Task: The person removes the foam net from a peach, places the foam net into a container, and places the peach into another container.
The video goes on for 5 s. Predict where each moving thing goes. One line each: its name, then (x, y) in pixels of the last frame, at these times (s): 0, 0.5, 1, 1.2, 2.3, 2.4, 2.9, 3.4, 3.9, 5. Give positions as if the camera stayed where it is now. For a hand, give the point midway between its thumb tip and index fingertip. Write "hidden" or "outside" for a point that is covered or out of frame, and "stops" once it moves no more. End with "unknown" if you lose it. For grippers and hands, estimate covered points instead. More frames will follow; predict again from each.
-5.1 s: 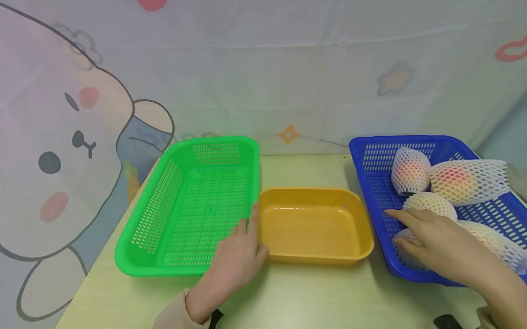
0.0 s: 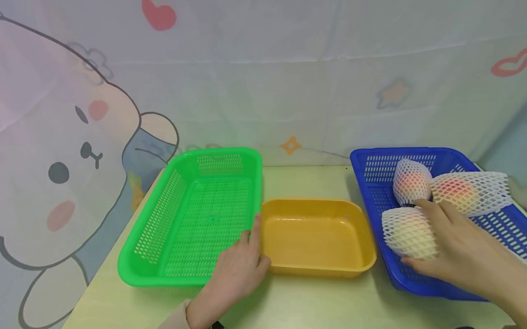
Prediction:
pink and yellow peach: (414, 233) (409, 235) (404, 233) (402, 233) (387, 239) (385, 240) (375, 246) (371, 248) (363, 248) (350, 253)
white foam net sleeve: (413, 232) (408, 234) (403, 232) (402, 232) (386, 238) (384, 239) (374, 246) (370, 248) (362, 248) (350, 253)
left hand: (259, 229) (261, 227) (261, 226) (260, 226) (261, 225) (261, 225) (266, 227) (274, 226) (285, 230) (306, 246)
right hand: (394, 227) (391, 231) (387, 230) (386, 230) (368, 237) (367, 239) (357, 245) (353, 246) (348, 249) (337, 251)

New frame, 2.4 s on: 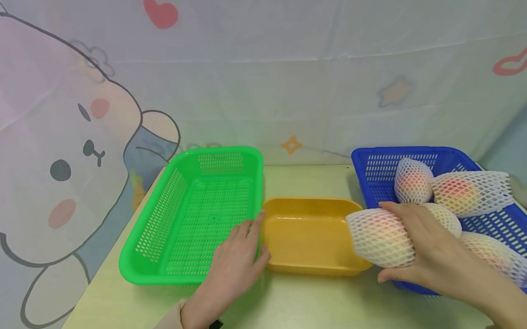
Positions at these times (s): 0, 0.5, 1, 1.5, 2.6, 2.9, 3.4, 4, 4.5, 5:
pink and yellow peach: (386, 239) (376, 244) (372, 247) (365, 247) (352, 252) (348, 255) (345, 257) (342, 261) (337, 263) (334, 266)
white foam net sleeve: (385, 238) (375, 244) (371, 247) (364, 247) (352, 252) (348, 255) (345, 257) (342, 261) (337, 263) (335, 267)
left hand: (263, 224) (267, 226) (275, 225) (286, 229) (308, 245) (311, 249) (316, 252) (319, 258) (320, 263) (320, 268)
right hand: (368, 237) (359, 244) (355, 244) (349, 247) (338, 250) (336, 252) (335, 254) (332, 259) (329, 261) (326, 264)

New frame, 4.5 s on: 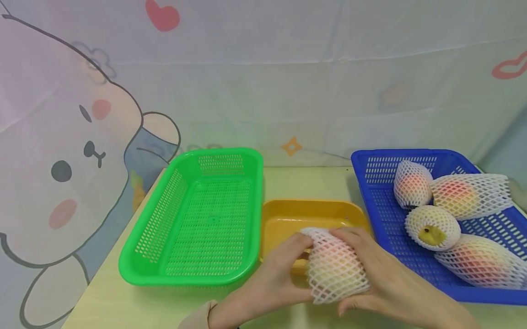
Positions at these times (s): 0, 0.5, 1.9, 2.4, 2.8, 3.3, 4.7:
pink and yellow peach: (337, 265) (334, 268) (321, 257) (318, 253) (314, 249) (313, 247) (307, 243)
white foam net sleeve: (337, 265) (335, 268) (333, 258) (331, 254) (329, 251) (329, 249) (335, 241)
left hand: (319, 264) (319, 269) (309, 259) (307, 256) (304, 252) (303, 250) (298, 242)
right hand: (328, 262) (325, 266) (336, 248) (346, 243) (351, 245) (356, 245) (370, 235)

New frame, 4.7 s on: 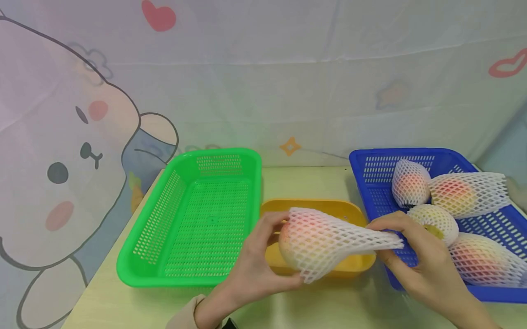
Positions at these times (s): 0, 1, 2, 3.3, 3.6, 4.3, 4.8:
pink and yellow peach: (306, 243) (295, 242) (264, 238) (231, 231) (230, 240) (232, 248) (232, 248)
white foam net sleeve: (333, 241) (331, 239) (321, 224) (305, 214) (300, 217) (287, 220) (283, 224)
left hand: (297, 242) (289, 240) (263, 235) (232, 226) (233, 234) (235, 245) (236, 246)
right hand: (368, 235) (366, 230) (351, 230) (314, 230) (305, 233) (289, 233) (284, 240)

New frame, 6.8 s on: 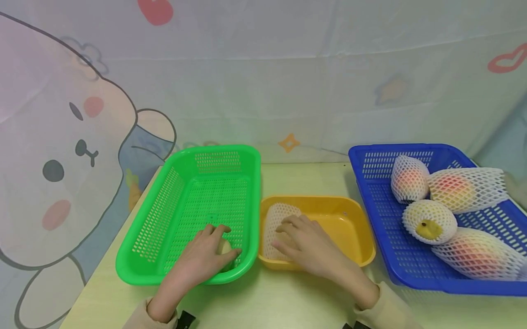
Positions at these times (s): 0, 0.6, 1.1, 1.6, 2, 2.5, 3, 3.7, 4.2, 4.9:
left hand: (236, 235) (236, 231) (245, 224) (251, 226) (255, 228) (261, 231) (263, 232) stops
right hand: (272, 232) (275, 230) (279, 225) (289, 222) (301, 222) (315, 222) (334, 223) (368, 227) (386, 228) (403, 228)

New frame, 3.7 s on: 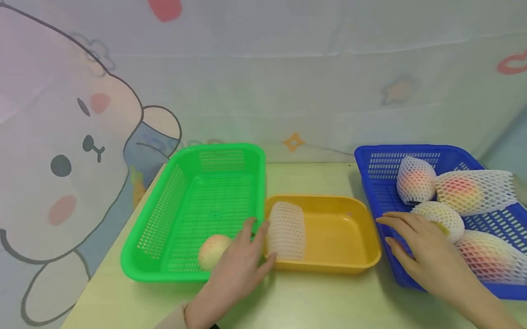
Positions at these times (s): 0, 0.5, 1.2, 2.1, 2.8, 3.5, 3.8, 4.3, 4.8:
right hand: (373, 227) (391, 229) (409, 230) (410, 224) stops

